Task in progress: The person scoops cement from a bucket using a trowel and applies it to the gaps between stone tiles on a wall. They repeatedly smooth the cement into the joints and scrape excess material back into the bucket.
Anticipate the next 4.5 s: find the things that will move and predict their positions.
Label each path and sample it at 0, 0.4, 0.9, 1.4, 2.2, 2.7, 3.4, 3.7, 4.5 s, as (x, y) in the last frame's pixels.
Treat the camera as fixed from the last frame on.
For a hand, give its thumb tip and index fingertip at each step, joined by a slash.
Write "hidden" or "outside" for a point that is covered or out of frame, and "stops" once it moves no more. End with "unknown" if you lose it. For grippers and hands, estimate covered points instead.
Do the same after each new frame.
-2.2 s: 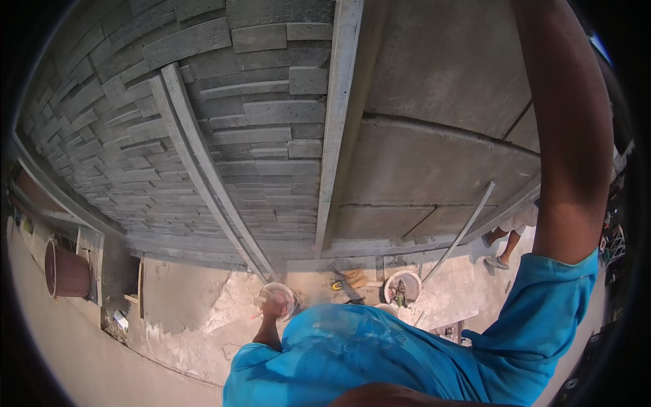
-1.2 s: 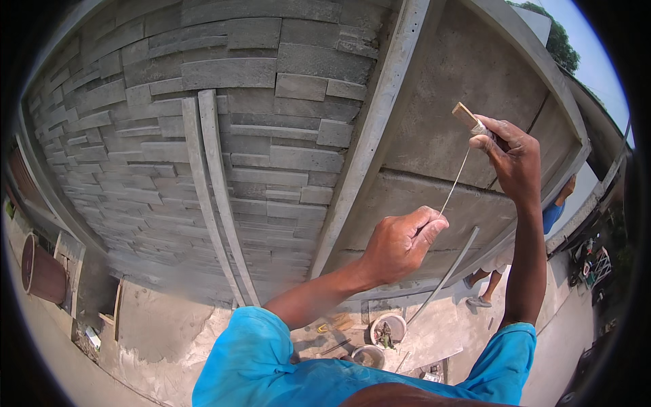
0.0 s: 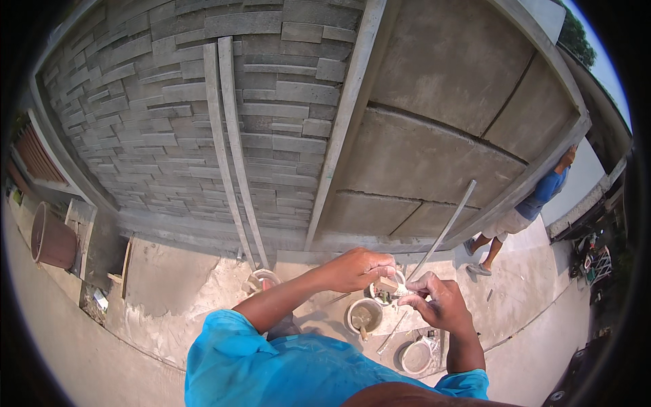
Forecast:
wooden stick wound with white string: (395, 290) (371, 302) (341, 305) (333, 305) (339, 283) (297, 338) (293, 337) (300, 323) (304, 337)
left hand: (395, 270)/(393, 272) (376, 287)/(377, 286) (351, 288)/(353, 285) (316, 314)/(324, 313) (312, 307)/(315, 304) (310, 315)/(314, 312) (299, 317)/(299, 316) (303, 312)/(305, 309) (308, 326)/(307, 326)
right hand: (405, 292)/(409, 278) (386, 307)/(398, 307) (361, 317)/(367, 316) (343, 301)/(348, 305) (340, 303)/(348, 307) (325, 330)/(332, 333) (313, 333)/(322, 335) (314, 329)/(323, 334) (322, 335)/(328, 339)

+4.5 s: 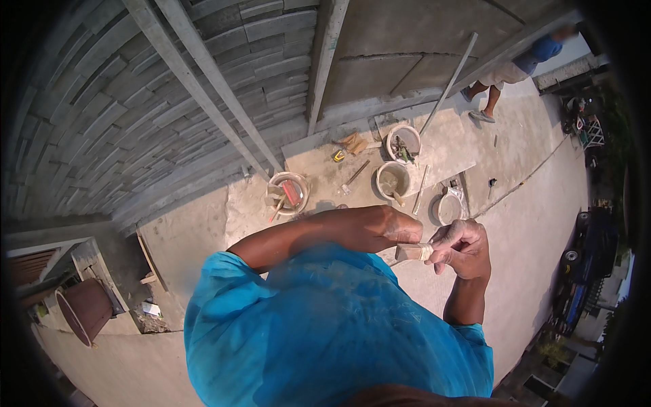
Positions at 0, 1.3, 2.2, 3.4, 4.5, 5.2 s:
wooden stick wound with white string: (415, 251) (456, 188) (400, 225) (403, 187) hidden hidden
left hand: (410, 236)/(404, 234) (390, 227)/(388, 233) (389, 227)/(382, 224) (403, 175)/(404, 181) (353, 184)/(352, 188) (346, 186)/(346, 191)
right hand: (437, 242)/(440, 243) (453, 206)/(453, 207) (410, 232)/(415, 232) (408, 191)/(408, 187) (393, 154)/(395, 155) (401, 155)/(402, 155)

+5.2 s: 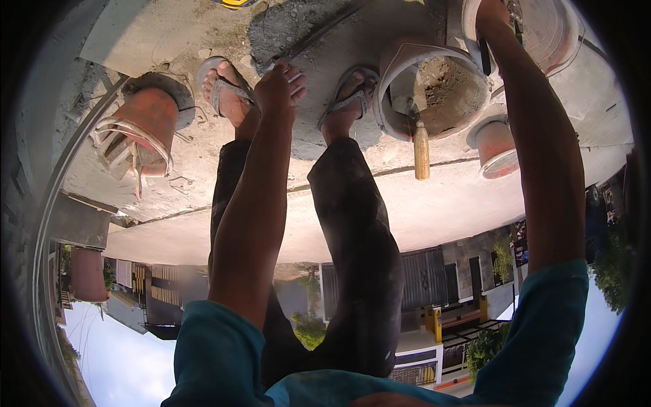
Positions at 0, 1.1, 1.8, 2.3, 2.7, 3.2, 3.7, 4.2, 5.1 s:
hatchet with dark metal handle: (300, 47) (319, 382) hidden hidden hidden hidden hidden hidden hidden
left hand: (285, 60)/(290, 64) (302, 399)/(336, 382) unknown
right hand: (485, 5)/(488, 5) (438, 360)/(434, 348) unknown

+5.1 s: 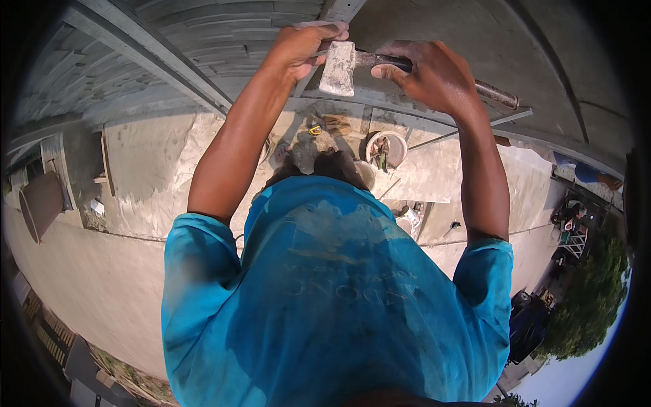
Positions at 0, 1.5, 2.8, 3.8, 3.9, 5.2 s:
hatchet with dark metal handle: (376, 61) (376, 54) (375, 52) (377, 111) (377, 122) hidden
left hand: (339, 29)/(341, 29) (341, 23)/(341, 25) (333, 23)/(338, 27) (319, 29)/(326, 29) (322, 28)/(328, 28) (257, 224)/(253, 228)
right hand: (374, 79)/(382, 58) (375, 74)/(382, 54) (376, 71)/(385, 48) (377, 120)/(383, 100) (379, 134)/(385, 115) (355, 176)/(360, 175)

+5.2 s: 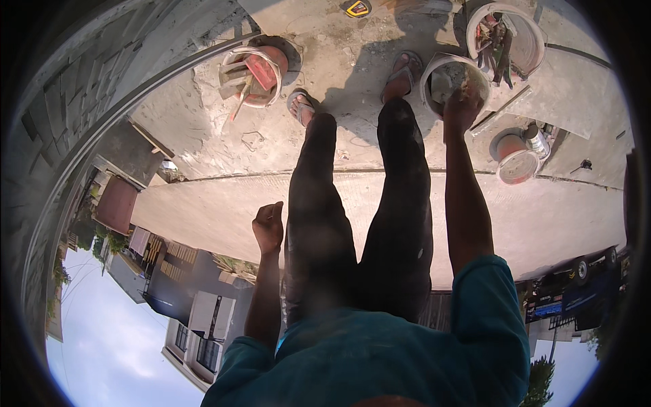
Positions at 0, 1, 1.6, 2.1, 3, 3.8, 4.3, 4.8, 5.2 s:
bucket holding red float and wooden tools: (253, 74) (264, 69) (375, 108) (417, 142) (428, 145) stops
bucket of cement mortar: (453, 84) (453, 84) (453, 84) (453, 84) (453, 84) (453, 84) (453, 84) (454, 88) (430, 93)
trowel with wooden handle: (445, 90) (445, 90) (445, 90) (445, 90) (449, 101) (436, 82) (459, 86) (445, 93) (431, 90)
left hand: (279, 204)/(278, 206) (261, 177)/(264, 173) (244, 164)/(247, 159) (330, 128)/(329, 125) (358, 126)/(354, 126) (365, 131)/(362, 131) (365, 128)/(362, 128) (419, 81)/(414, 73) (386, 77)/(391, 58)
right hand: (454, 87)/(463, 83) (294, 74)/(302, 70) (376, 135)/(382, 130) (397, 152)/(398, 146) (449, 114)/(452, 117) (454, 66)/(452, 67) (466, 88)/(477, 88) (438, 109)/(446, 106) (423, 102)/(428, 99)

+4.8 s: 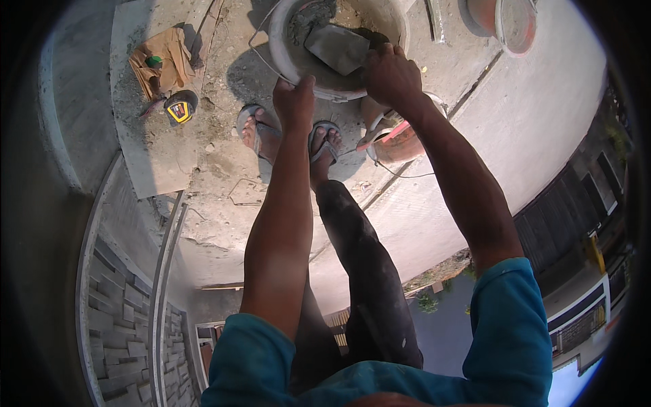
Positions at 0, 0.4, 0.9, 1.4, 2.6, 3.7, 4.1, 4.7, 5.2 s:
bucket of cement mortar: (338, 43) (310, 98) (288, 112) (295, 124) (278, 111) (297, 121) (292, 122) (312, 118) (313, 129)
trowel with wooden handle: (351, 51) (337, 67) (307, 92) hidden (277, 81) (305, 103) (304, 104) (304, 107) hidden
left hand: (313, 79)/(303, 75) (274, 127)/(257, 104) (253, 121)/(249, 110) (259, 116)/(253, 107) (245, 64)/(240, 51) (260, 96)/(250, 83) (252, 94)/(245, 82) (261, 81)/(259, 75) (273, 100)/(268, 87)
right hand: (369, 76)/(372, 60) (346, 89)/(348, 77) (312, 117)/(315, 108) (319, 109)/(326, 117) (284, 116)/(293, 99) (309, 129)/(314, 123) (296, 120)/(302, 108) (313, 136)/(315, 129) (327, 123)/(332, 120)

